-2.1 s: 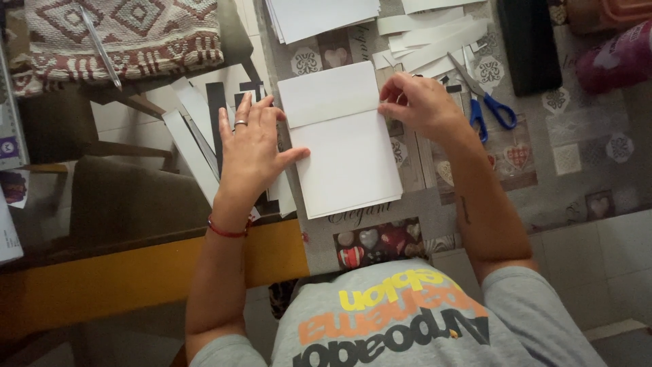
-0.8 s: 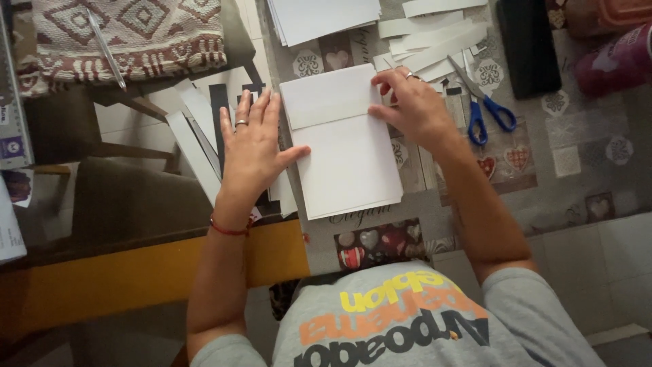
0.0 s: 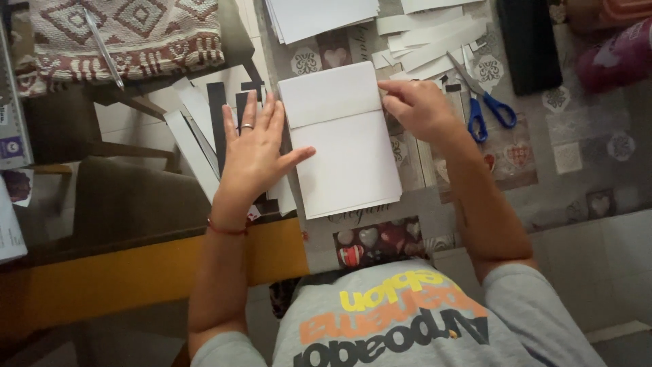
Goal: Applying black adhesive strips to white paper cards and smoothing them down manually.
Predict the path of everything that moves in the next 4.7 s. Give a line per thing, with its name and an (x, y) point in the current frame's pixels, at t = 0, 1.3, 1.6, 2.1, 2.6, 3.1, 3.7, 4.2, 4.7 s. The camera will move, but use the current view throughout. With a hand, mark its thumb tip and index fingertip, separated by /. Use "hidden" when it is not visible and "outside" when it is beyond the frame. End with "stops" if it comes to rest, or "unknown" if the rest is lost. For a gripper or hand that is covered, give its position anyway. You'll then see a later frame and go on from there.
black adhesive strip: (334, 108) (334, 108) (334, 108) (329, 108) (346, 98) (371, 84) (375, 85) (380, 86) (382, 85)
left hand: (318, 150)/(280, 106) (280, 139)/(278, 140) (308, 149)/(285, 105) (312, 153)/(292, 106) (323, 121)/(321, 98) (373, 89)/(383, 87) (378, 115)/(385, 72) (387, 127)/(387, 78) (389, 132)/(387, 76)
right hand: (385, 102)/(380, 92) (399, 100)/(401, 99) (362, 111)/(362, 85) (364, 109)/(358, 98) (385, 94)/(379, 84) (379, 93)/(377, 86) (374, 93)/(378, 80) (381, 91)/(383, 79) (386, 88)/(387, 81)

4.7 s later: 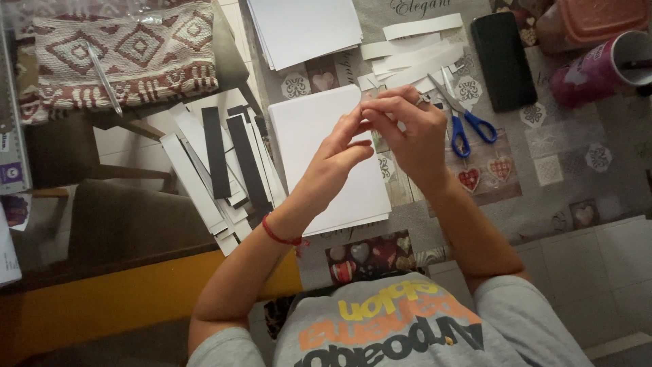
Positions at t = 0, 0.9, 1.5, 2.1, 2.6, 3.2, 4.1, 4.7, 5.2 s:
black adhesive strip: (363, 107) (362, 107) (362, 101) (366, 103) (362, 113) (324, 78) (329, 158) (333, 133) (320, 153)
left hand: (372, 149)/(368, 98) (372, 152)/(372, 97) (365, 153)/(362, 91) (363, 155)/(366, 93) (355, 119)/(357, 110) (277, 85)/(286, 88) (304, 158)/(306, 156) (279, 147)/(295, 144) (268, 156)/(271, 150)
right hand: (366, 110)/(367, 103) (367, 108)/(366, 101) (365, 109)/(363, 99) (367, 111)/(369, 109) (365, 115)/(368, 119) (472, 56)/(472, 56) (383, 125)/(368, 131) (376, 125)/(377, 127) (365, 149)/(364, 147)

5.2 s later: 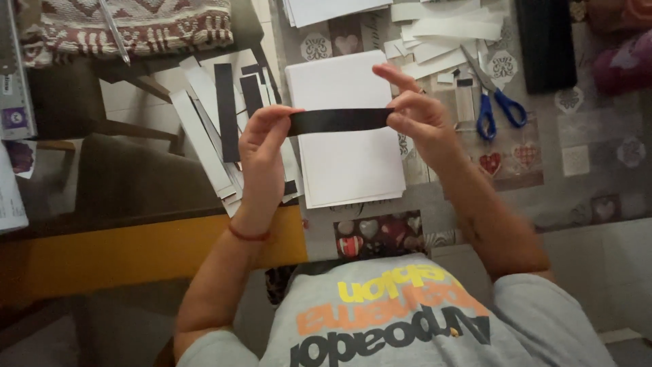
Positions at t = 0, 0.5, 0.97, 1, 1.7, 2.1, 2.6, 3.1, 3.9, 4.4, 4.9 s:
black adhesive strip: (341, 120) (348, 110) (342, 95) stops
left hand: (285, 119)/(289, 113) (305, 122)/(303, 113) (290, 96)/(289, 80) (291, 93)/(290, 76) (308, 90)/(306, 97) (306, 88)/(302, 76) (307, 88)/(299, 77) (309, 87)/(300, 82) stops
right hand: (389, 120)/(389, 118) (388, 108)/(389, 102) (392, 87)/(394, 89) (393, 83)/(395, 85) (390, 81)/(395, 89) stops

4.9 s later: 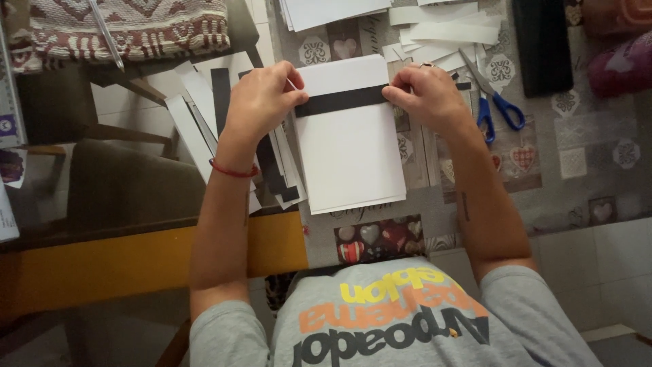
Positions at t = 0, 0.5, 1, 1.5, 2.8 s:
left hand: (305, 93)/(298, 90) (305, 93)/(299, 91) (305, 96)/(299, 92) (303, 94)/(300, 93) (299, 107)/(301, 97)
right hand: (386, 91)/(393, 99) (385, 91)/(394, 98) (384, 93)/(393, 97) (384, 93)/(394, 97) (365, 100)/(366, 91)

